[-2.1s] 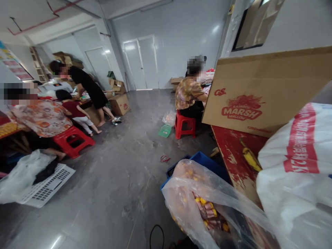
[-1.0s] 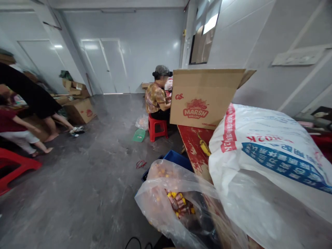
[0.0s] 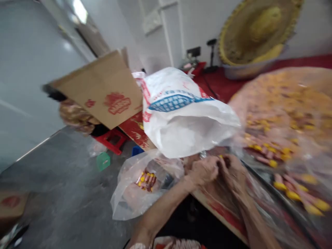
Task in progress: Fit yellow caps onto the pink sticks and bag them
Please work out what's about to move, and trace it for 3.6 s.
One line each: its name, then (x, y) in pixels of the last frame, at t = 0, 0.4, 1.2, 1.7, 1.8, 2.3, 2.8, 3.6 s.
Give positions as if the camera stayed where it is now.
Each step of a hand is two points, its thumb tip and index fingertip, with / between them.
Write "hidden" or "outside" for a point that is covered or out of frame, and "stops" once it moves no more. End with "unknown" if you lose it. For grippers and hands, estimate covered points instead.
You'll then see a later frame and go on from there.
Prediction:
pink stick with yellow cap: hidden (208, 167) (212, 170) (215, 171) (211, 169) (213, 168) hidden hidden
left hand: (215, 168)/(220, 163) (209, 157)/(206, 151) (211, 159)/(211, 155) (218, 160)/(216, 158) (216, 156)/(209, 152) (217, 158)/(211, 154) (216, 161)/(219, 162) (216, 162)/(216, 160)

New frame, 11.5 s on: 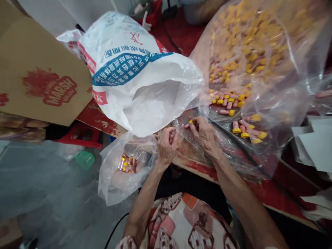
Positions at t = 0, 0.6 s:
left hand: (177, 133)/(176, 130) (175, 137)/(176, 137)

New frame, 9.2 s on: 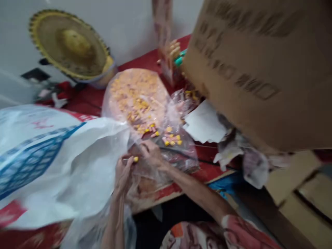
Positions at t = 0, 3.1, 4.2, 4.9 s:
pink stick with yellow cap: (133, 159) hidden (128, 172) hidden
left hand: (134, 153)/(130, 154) (141, 169)/(138, 164) (129, 166)/(130, 165) (129, 163)/(128, 164)

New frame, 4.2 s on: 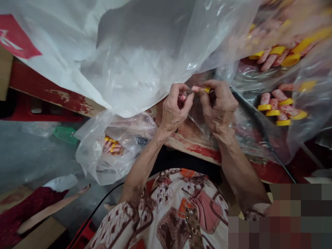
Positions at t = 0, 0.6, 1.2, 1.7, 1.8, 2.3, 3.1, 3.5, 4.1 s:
pink stick with yellow cap: (182, 98) hidden hidden (163, 52) (170, 55) (172, 77) (176, 113) (183, 120) (183, 123)
pink stick with yellow cap: (200, 90) (208, 88) (199, 94) hidden hidden hidden (228, 74) (202, 99) (206, 100)
left hand: (195, 91)/(188, 91) (193, 86)/(190, 87) (189, 90)/(184, 93) (160, 37)/(153, 35) (173, 20)/(163, 26) unknown
right hand: (201, 88)/(199, 87) (211, 86)/(204, 89) (203, 92)/(194, 93) (188, 92)/(185, 91) (185, 92)/(185, 89) (200, 93)/(197, 91) (223, 74)/(218, 78) (212, 73)/(200, 85) (237, 71)/(218, 78)

